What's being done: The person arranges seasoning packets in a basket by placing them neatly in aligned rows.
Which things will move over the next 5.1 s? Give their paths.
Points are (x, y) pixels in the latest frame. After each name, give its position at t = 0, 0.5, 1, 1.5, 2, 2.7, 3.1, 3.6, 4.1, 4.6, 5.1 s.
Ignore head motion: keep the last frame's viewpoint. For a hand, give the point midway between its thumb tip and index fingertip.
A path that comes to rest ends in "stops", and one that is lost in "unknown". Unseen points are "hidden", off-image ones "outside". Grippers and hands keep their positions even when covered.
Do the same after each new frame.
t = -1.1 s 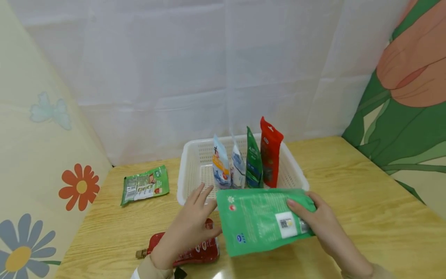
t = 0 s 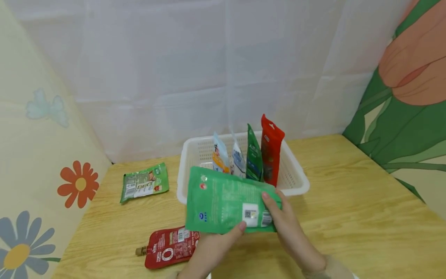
large green pouch: (231, 203) (221, 195) (213, 189) (181, 170) (178, 154) (194, 156) (197, 157) (200, 160) (205, 162) (206, 162) (208, 163)
left hand: (250, 211) (243, 203) (229, 197) (201, 182) (194, 167) (204, 163) (206, 164) (208, 166) (212, 167) (214, 167) (217, 166)
right hand: (272, 191) (269, 195) (269, 188) (262, 197) (264, 199) stops

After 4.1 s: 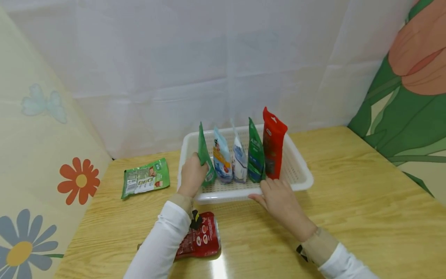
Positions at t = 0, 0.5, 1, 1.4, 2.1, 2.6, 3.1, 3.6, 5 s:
left hand: (213, 163) (215, 162) (218, 162) (218, 162) (217, 160) (217, 161) (218, 162) (219, 165) (196, 211)

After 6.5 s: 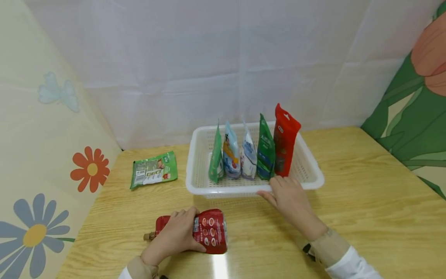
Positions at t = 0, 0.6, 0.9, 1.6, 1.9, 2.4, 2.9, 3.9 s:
dark red spouted sauce pouch: (192, 232) (204, 241) (211, 242) (225, 231) (232, 222) (235, 198) (226, 210) (206, 199)
left hand: (212, 235) (225, 245) (232, 248) (248, 231) unknown
right hand: (275, 191) (251, 229) (246, 242) (265, 222) (279, 213) (281, 204) (272, 210) (256, 195)

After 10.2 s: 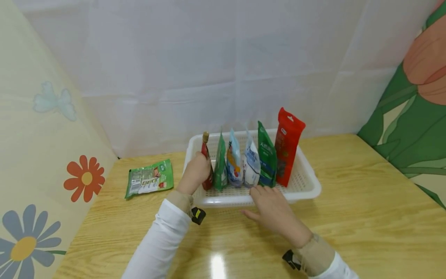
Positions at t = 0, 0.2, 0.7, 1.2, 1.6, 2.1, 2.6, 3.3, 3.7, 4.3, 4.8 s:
left hand: (214, 158) (214, 159) (214, 159) (216, 158) (209, 153) (168, 161) (145, 183) (150, 190) (149, 190) (154, 190) (157, 190)

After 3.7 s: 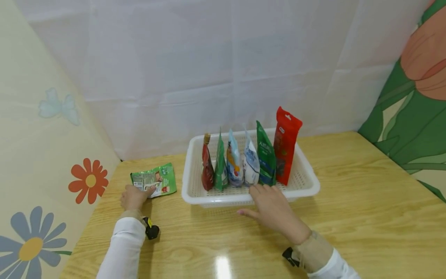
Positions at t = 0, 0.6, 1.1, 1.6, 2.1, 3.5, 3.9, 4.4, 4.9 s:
light green seasoning packet with printed pictures: (154, 181) (153, 179) (154, 177) (153, 168) (149, 159) (230, 175) stops
left hand: (151, 191) (156, 190) (159, 190) (163, 180) (162, 169) (238, 185) (240, 188) (239, 189) (234, 182)
right hand: (254, 206) (254, 206) (255, 206) (254, 206) (255, 205) (250, 192) (249, 195) (250, 195) (246, 192)

